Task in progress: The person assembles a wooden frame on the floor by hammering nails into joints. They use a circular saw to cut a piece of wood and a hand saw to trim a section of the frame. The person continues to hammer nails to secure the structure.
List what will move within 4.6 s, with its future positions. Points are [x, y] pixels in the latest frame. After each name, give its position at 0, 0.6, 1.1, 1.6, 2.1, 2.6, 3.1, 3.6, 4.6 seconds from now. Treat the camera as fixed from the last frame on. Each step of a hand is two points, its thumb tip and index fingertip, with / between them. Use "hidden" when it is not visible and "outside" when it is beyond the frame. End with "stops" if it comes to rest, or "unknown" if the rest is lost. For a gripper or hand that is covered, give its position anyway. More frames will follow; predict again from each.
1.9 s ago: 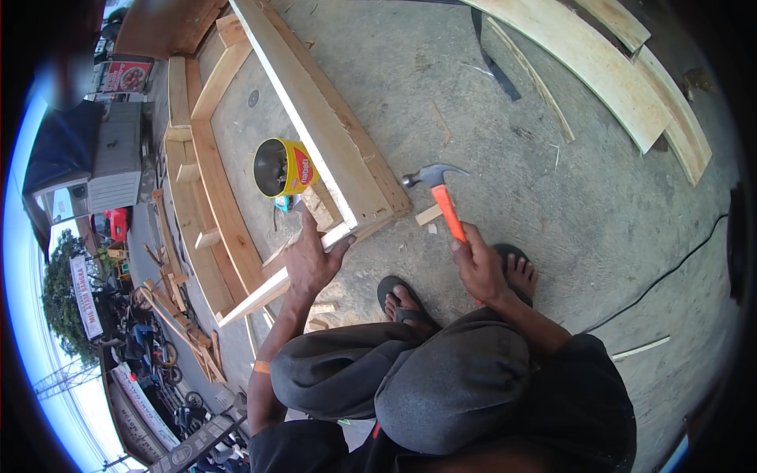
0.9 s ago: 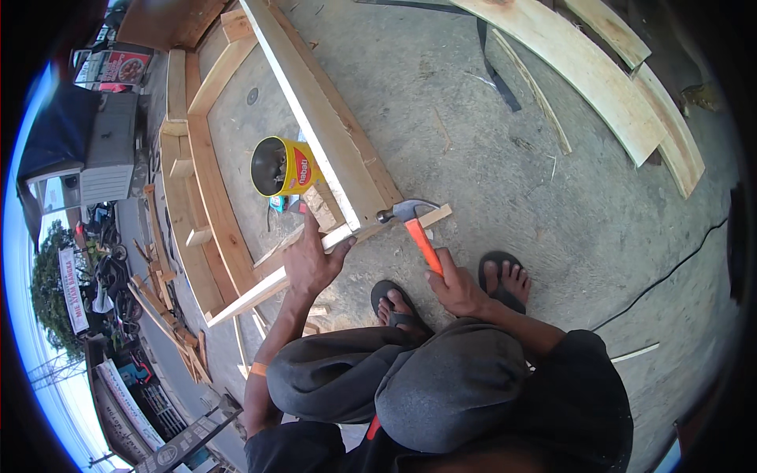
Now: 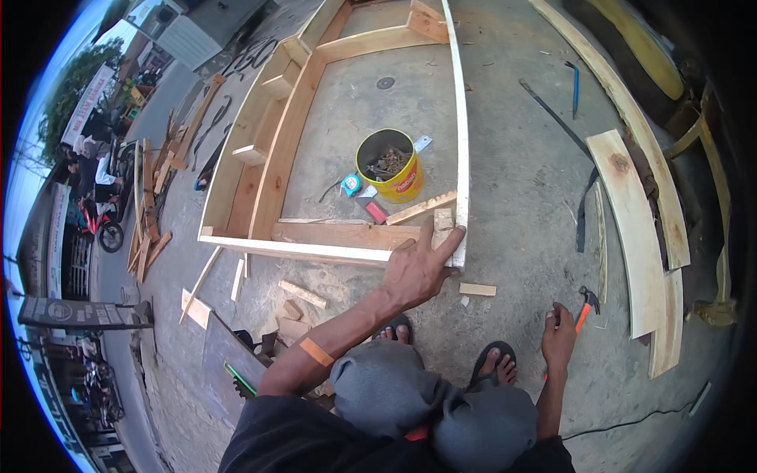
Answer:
portable table saw with green motor: [237, 372] [237, 372] [237, 372] [237, 372] [237, 372] [237, 372] [226, 415] [222, 412] [234, 444]
left hand: [453, 274]/[459, 228] [337, 315]/[336, 296] [334, 292]/[337, 284] [408, 288]/[414, 273] [342, 369]/[343, 357] [337, 424]/[329, 429] [295, 428]/[289, 443] [206, 433]/[217, 450] [254, 462]/outside
right hand: [550, 316]/[557, 304] [492, 326]/[491, 311] [482, 331]/[483, 314] [506, 349]/[504, 334] [449, 332]/[437, 317] [469, 360]/[460, 348] [390, 374]/[380, 365] [378, 383]/[377, 377] [340, 413]/[325, 406]

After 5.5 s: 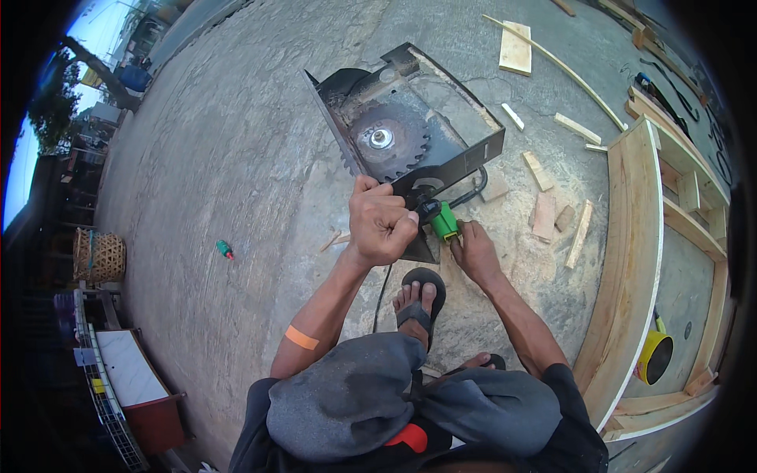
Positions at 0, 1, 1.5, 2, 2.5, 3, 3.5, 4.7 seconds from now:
portable table saw with green motor: [400, 148] [400, 143] [404, 146] [411, 147] [410, 152] [423, 153] [478, 179] [469, 294]
left hand: [409, 219]/[387, 230] [413, 218]/[391, 231] [422, 222]/[399, 236] [401, 203]/[390, 215] [366, 144]/[356, 125] [359, 243]/[359, 231] [357, 221]/[358, 214] [331, 239]/[330, 230]
right hand: [456, 240]/[460, 221] [409, 133]/[405, 121] [379, 94]/[370, 77] [452, 86]/[461, 97] [466, 98]/[466, 109] [493, 144]/[495, 151] [521, 251]/[527, 250] [423, 393]/[415, 383]

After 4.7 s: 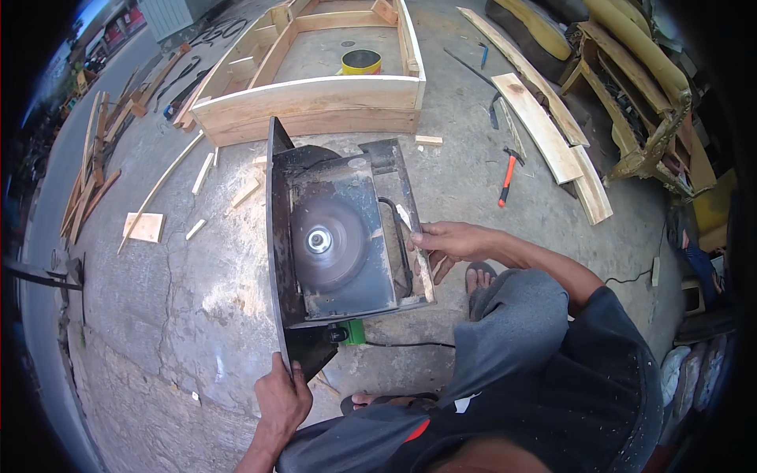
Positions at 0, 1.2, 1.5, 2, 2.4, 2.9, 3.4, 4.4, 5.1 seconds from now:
portable table saw with green motor: [334, 240] [339, 238] [326, 245] [443, 173] [473, 132] [470, 110] [459, 111] [454, 108] [454, 102]
left hand: [297, 365]/[288, 368] [322, 342]/[336, 345] [316, 334]/[325, 337] [369, 281]/[373, 282] [420, 232]/[422, 228] [430, 201]/[432, 198] [432, 199]/[434, 196] [426, 197]/[426, 195] [424, 189]/[422, 188]
right hand: [415, 233]/[417, 249] [403, 154]/[396, 174] [398, 153]/[395, 179] [534, 123]/[525, 142] [537, 90]/[531, 104] [521, 68]/[522, 82] [510, 69]/[511, 80] [501, 67]/[503, 79] [502, 63]/[505, 75]

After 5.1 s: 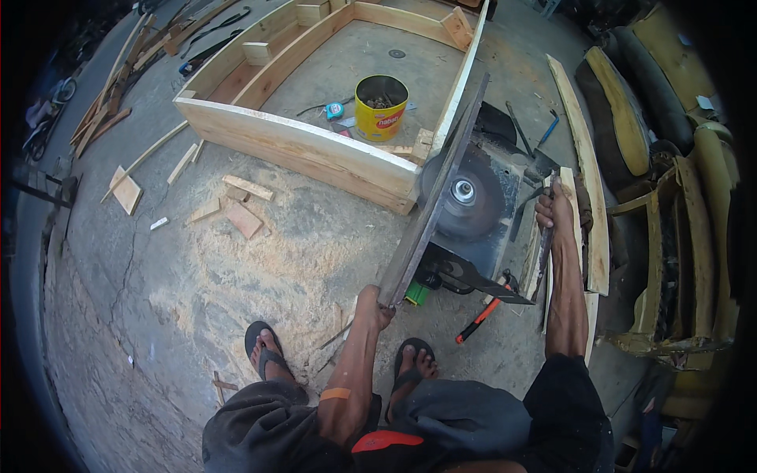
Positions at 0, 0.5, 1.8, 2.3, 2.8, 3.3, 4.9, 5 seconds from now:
portable table saw with green motor: [465, 203] [462, 199] [478, 243] [490, 247] [477, 254] [458, 248] [470, 247] [472, 247]
left hand: [380, 289]/[377, 290] [380, 286]/[376, 288] [378, 306]/[387, 302] [381, 298]/[392, 298] [379, 318]/[383, 320] [378, 323]/[380, 326] [387, 308]/[388, 312] [389, 309]/[391, 312]
right hand: [557, 175]/[551, 193] [554, 171]/[549, 189] [566, 244]/[557, 256] [571, 251]/[560, 262] [559, 243]/[553, 247] [509, 272]/[509, 252] [544, 248]/[551, 250] [545, 249]/[552, 252]

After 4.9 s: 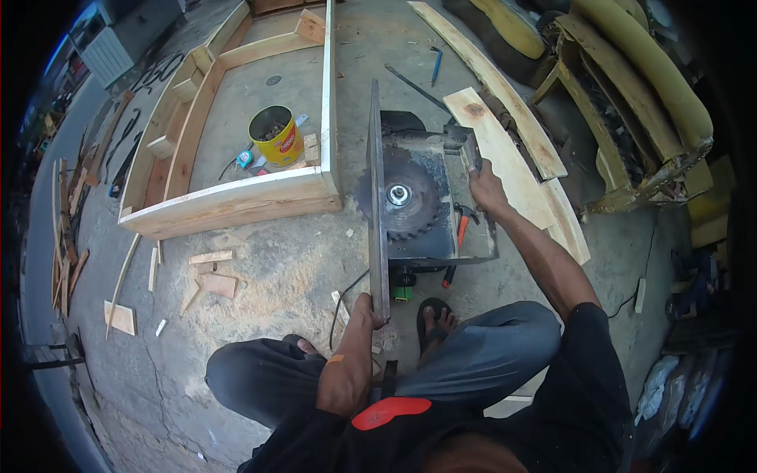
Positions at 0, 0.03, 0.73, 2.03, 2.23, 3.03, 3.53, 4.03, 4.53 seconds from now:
portable table saw with green motor: [408, 203] [409, 203] [412, 199] [385, 176] [402, 177] [378, 170] stops
left hand: [373, 292]/[375, 295] [375, 292]/[377, 294] [381, 293]/[394, 287] [366, 277]/[376, 268] [380, 278]/[391, 270] [360, 272]/[369, 265] [359, 267]/[363, 265] stops
right hand: [470, 167]/[481, 165] [472, 167]/[482, 166] [483, 141]/[478, 166] [453, 108]/[450, 131] [469, 114]/[466, 137] [443, 101]/[441, 124] stops

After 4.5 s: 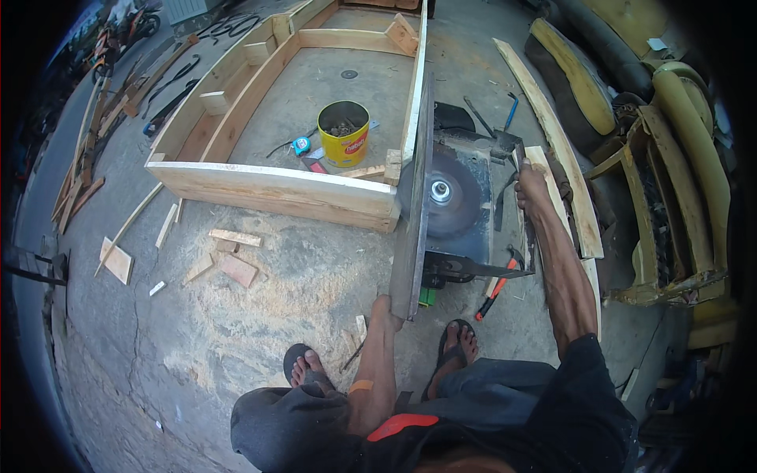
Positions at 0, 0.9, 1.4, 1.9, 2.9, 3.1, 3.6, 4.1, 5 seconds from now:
portable table saw with green motor: [444, 201] [443, 199] [444, 199] [444, 199] [490, 235] [491, 235] [479, 218] [500, 229] [505, 245]
left hand: [390, 294]/[393, 293] [389, 294]/[393, 292] [388, 294]/[394, 291] [389, 294]/[395, 290] [412, 312]/[418, 307] [412, 310]/[418, 304] [386, 276]/[396, 272] [409, 278]/[418, 273] [411, 292]/[398, 272]
right hand: [526, 157]/[517, 176] [526, 157]/[517, 176] [526, 157]/[517, 176] [526, 160]/[516, 178] [573, 223]/[563, 238] [574, 222]/[566, 240] [550, 204]/[539, 222] [539, 234]/[529, 245] [557, 309]/[539, 309]

